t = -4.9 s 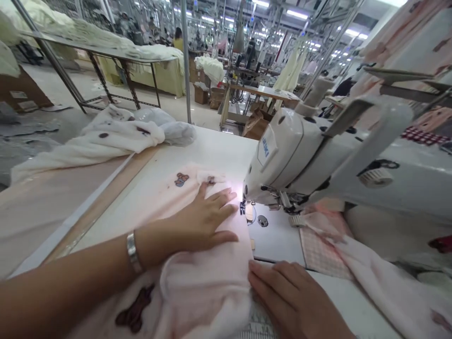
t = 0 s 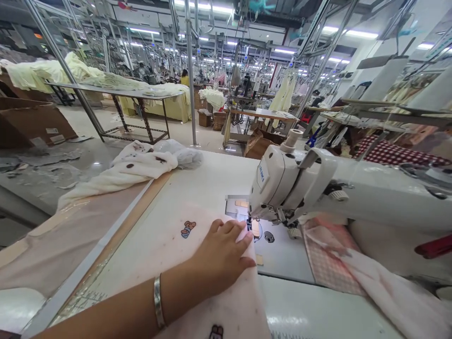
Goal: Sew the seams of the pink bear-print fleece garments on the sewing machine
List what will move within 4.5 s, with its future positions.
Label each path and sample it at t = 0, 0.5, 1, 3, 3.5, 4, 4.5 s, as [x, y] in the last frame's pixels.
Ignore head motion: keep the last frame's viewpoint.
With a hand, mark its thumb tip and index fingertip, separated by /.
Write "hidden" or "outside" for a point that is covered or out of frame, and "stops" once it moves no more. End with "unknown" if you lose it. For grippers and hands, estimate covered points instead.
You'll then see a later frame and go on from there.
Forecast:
pink bear-print fleece garment: [191, 273] [186, 285] [197, 265] outside [189, 292] [184, 291] [172, 300]
left hand: [255, 258]/[252, 237] [263, 315]/[260, 273] [250, 268]/[248, 244] unknown

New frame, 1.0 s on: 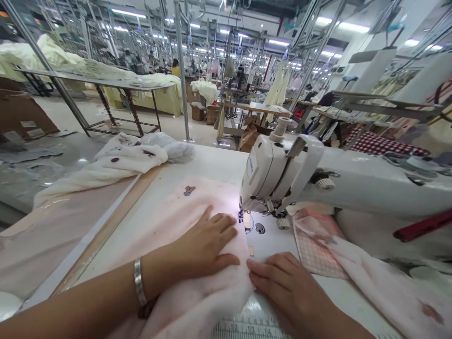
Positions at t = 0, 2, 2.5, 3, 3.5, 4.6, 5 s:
pink bear-print fleece garment: [187, 259] hidden [179, 286] [173, 286] [159, 295] [167, 276] [177, 251]
right hand: [265, 285]/[251, 281] outside/[288, 305] [268, 326]/[260, 308] outside outside [266, 320]/[246, 321] [260, 278]/[243, 282]

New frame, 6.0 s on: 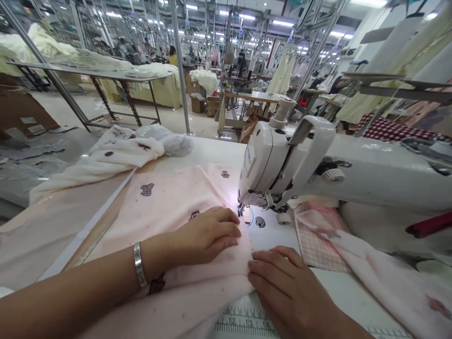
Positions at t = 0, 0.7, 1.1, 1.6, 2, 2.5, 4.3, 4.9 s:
pink bear-print fleece garment: [173, 245] [173, 232] [153, 264] [142, 239] [132, 247] [146, 247] [144, 222] [169, 266]
left hand: [237, 240]/[241, 240] [230, 199]/[231, 196] [229, 316]/[237, 286] [154, 245]/[170, 227] [213, 226]/[210, 228] [221, 245]/[224, 245] [230, 222]/[236, 219] [234, 262]/[241, 248]
right hand: [262, 283]/[248, 282] [242, 232]/[236, 225] [112, 292]/[115, 243] [192, 337]/[202, 289] [254, 254]/[234, 252] [261, 229]/[263, 237] unknown

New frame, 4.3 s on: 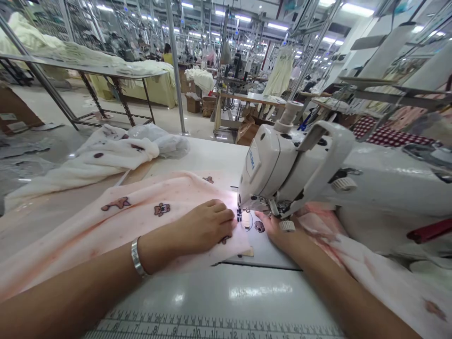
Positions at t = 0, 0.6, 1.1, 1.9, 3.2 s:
pink bear-print fleece garment: [138, 231] [165, 279] [165, 285] [174, 268] [158, 279]
left hand: [230, 228]/[236, 225] [235, 272]/[242, 257] [236, 265]/[241, 236] [243, 250]/[237, 219] [239, 272]/[232, 222]

